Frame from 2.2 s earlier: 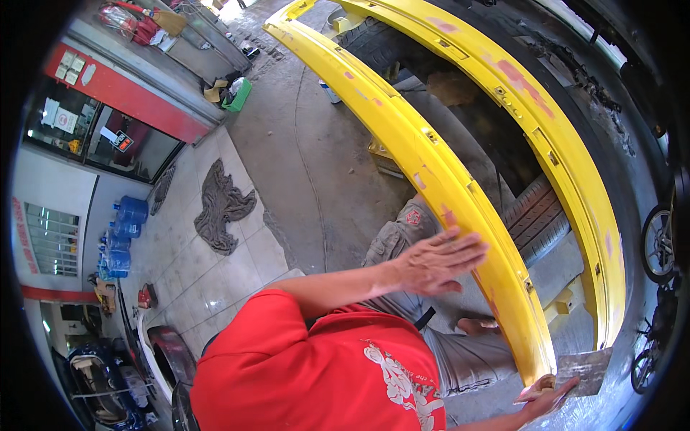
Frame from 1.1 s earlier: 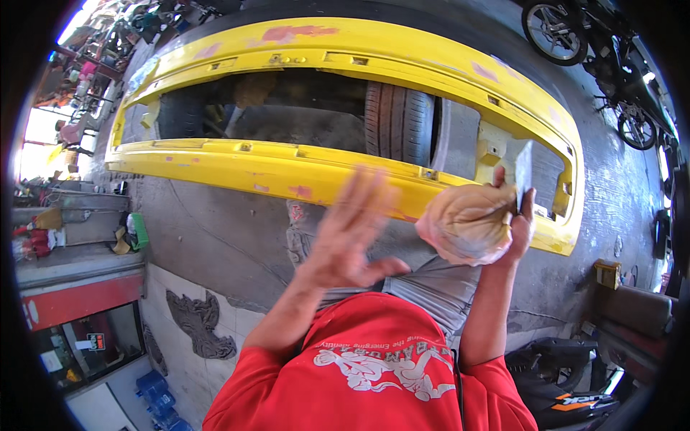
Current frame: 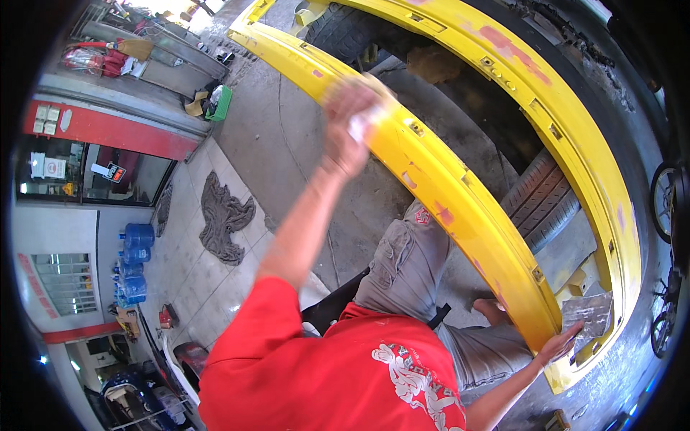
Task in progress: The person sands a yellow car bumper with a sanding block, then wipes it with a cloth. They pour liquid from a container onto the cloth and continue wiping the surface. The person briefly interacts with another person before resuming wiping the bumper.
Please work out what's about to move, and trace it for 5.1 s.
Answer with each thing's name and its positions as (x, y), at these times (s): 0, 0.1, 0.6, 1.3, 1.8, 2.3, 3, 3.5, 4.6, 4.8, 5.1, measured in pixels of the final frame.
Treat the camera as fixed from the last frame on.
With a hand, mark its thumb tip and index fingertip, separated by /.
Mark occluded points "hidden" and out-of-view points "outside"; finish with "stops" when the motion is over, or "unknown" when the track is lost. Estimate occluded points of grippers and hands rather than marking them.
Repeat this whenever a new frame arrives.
stained beige and white cloth pad: (364, 108) (317, 69) (464, 218) (546, 324) (548, 326) (534, 309) (542, 343) (573, 377) (557, 370) (557, 365) (557, 362)
flat rectangular metal scraper: (588, 315) (586, 312) (595, 326) (564, 371) (545, 393) (546, 390) (546, 388) (543, 391) (530, 413) (541, 403) (548, 394)
left hand: (376, 124)/(382, 103) (330, 75)/(332, 60) (458, 239)/(477, 212) (527, 334)/(546, 337) (526, 333)/(547, 345) (511, 314)/(528, 328) (522, 350)/(529, 361) (557, 380)/(563, 387) (527, 380)/(548, 381) stops
right hand: (580, 324)/(578, 321) (579, 321)/(577, 321) (590, 338)/(594, 334) (526, 415)/(538, 400) (537, 403)/(550, 384) (538, 395)/(549, 382) (539, 395)/(550, 383) (538, 396)/(550, 384) (535, 411)/(535, 404) (539, 404)/(537, 402) (547, 396)/(547, 393)

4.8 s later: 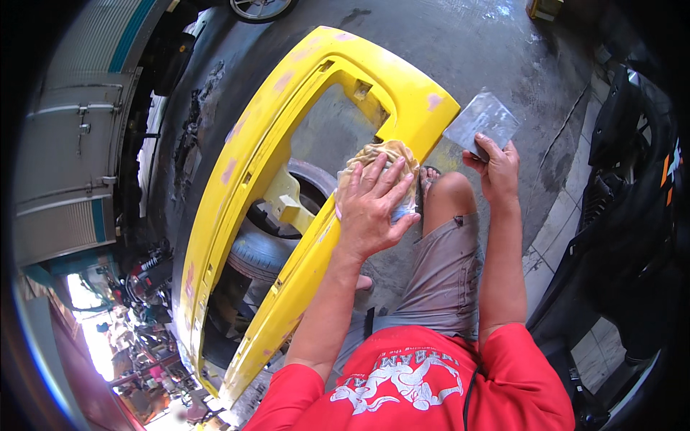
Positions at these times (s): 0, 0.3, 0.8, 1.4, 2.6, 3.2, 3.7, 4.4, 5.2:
stained beige and white cloth pad: (381, 179) (386, 174) (388, 173) (386, 171) (387, 173) (386, 172) (386, 173) (386, 173) (384, 203)
flat rectangular metal scraper: (482, 124) (464, 120) (466, 115) (462, 102) (461, 97) (465, 102) (458, 97) (467, 101) (365, 152)
left hand: (416, 217)/(413, 176) (417, 213)/(413, 177) (417, 213)/(415, 182) (414, 212)/(415, 183) (414, 212)/(415, 184) (414, 213)/(414, 185) (414, 213)/(415, 186) (415, 214)/(415, 185) (338, 177)/(341, 168)
right hand: (482, 131)/(483, 132) (466, 122)/(465, 122) (464, 115)/(464, 114) (463, 105)/(468, 106) (463, 99)/(467, 101) (468, 102)/(474, 104) (468, 97)/(474, 98) (471, 101)/(479, 103) (404, 166)/(403, 168)

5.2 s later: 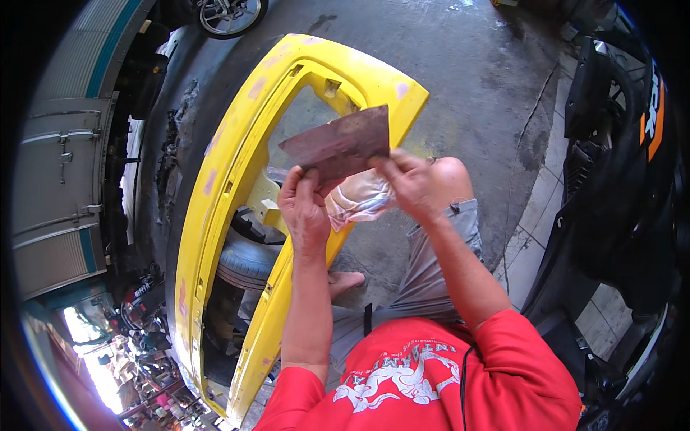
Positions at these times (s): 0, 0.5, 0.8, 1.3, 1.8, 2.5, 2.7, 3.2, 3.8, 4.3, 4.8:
flat rectangular metal scraper: (339, 145) (376, 153) (357, 148) (387, 102) (406, 87) (406, 88) (405, 86) (411, 89) (313, 153) (314, 177) (344, 146)
left hand: (314, 172)/(317, 163) (342, 153)/(350, 158) (352, 155)/(356, 147) (391, 105)/(383, 105) (404, 79)/(391, 80) (405, 77)/(391, 80) (404, 77)/(391, 76) (406, 77)/(395, 78) (312, 156)/(310, 144) (319, 176)/(319, 170) (346, 145)/(346, 140)
right hand: (378, 154)/(378, 158) (388, 151)/(388, 125) (379, 143)/(375, 132) (429, 88)/(421, 90) (416, 91)/(412, 88) (417, 90)/(412, 88) (417, 89)/(411, 89) (423, 89)/(413, 89) (459, 86)/(447, 80) (450, 79)/(449, 76) (436, 84)/(423, 81)

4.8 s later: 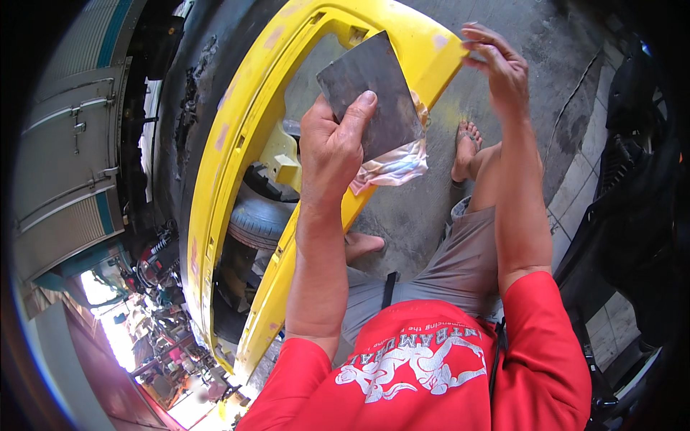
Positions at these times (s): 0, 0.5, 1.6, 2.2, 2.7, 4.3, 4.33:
stained beige and white cloth pad: (397, 153) (391, 134) (340, 186) (341, 199) stops
flat rectangular metal scraper: (370, 97) (497, 54) (520, 48) (386, 83) (437, 39) (263, 212) (262, 216)
left hand: (372, 96)/(372, 90) (403, 166)/(401, 116) (367, 230)/(339, 173) (382, 101)/(382, 100) (430, 42)/(416, 39) (263, 232)/(264, 217) (261, 236)/(261, 221)
right hand: (481, 40)/(465, 35) (507, 48)/(496, 46) (531, 43)/(520, 41) (449, 54)/(437, 56) (463, 42)/(452, 43) (466, 67)/(442, 51) (466, 65)/(445, 50)

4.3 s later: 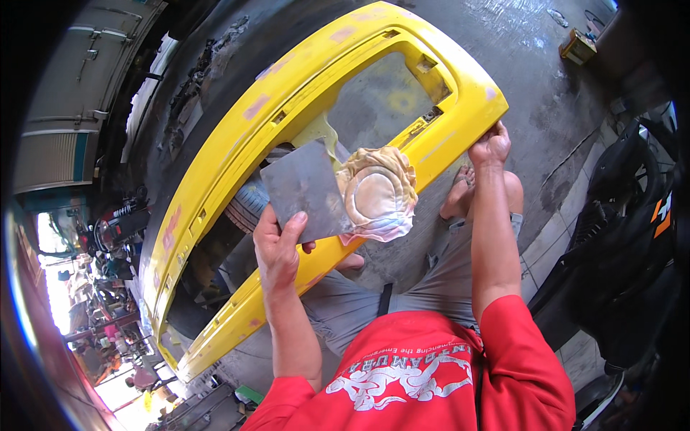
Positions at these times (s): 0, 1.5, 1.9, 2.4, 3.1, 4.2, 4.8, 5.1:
flat rectangular metal scraper: (305, 193) (296, 208) (292, 227) (307, 242) (336, 185) (291, 308) (415, 107) (362, 220)
left hand: (300, 212)/(300, 198) (290, 232)/(289, 216) (279, 245)/(285, 231) (249, 266)/(289, 213) (404, 318)/(363, 227) (234, 247)/(280, 250) (381, 295)/(375, 255) (304, 275)/(342, 264)
right hand: (498, 118)/(485, 101) (460, 169)/(452, 170) (490, 181)/(484, 185) (314, 273)/(296, 248) (346, 223)/(328, 218) (304, 340)/(294, 331) (419, 134)/(388, 114) (368, 250)/(350, 237)

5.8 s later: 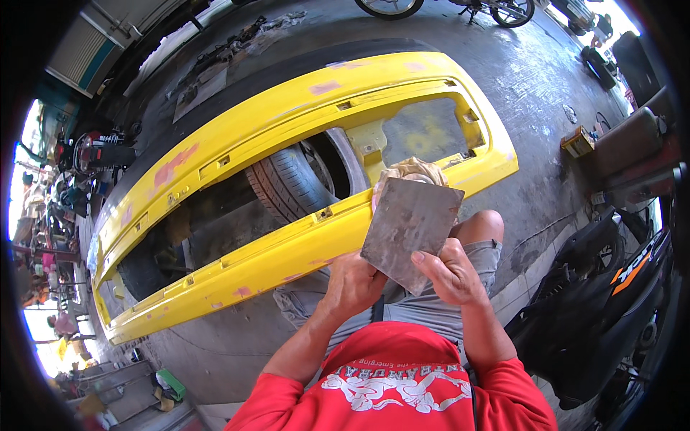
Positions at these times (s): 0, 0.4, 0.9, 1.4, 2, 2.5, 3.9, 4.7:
flat rectangular metal scraper: (411, 233) (498, 204) (512, 207) (514, 211) (515, 212) (526, 213) (262, 226) (225, 250)
left hand: (388, 269)/(392, 258) (388, 258)/(385, 256) (395, 267)/(391, 261) (394, 270)/(390, 258) (390, 265)/(388, 259) (389, 272)/(376, 277) (248, 249)/(255, 222) (218, 267)/(217, 258)
right hand: (416, 255)/(424, 271) (509, 225)/(479, 208) (529, 226)/(497, 198) (531, 227)/(501, 200) (532, 228)/(505, 202) (539, 230)/(517, 200) (367, 254)/(361, 216) (332, 248)/(311, 224)

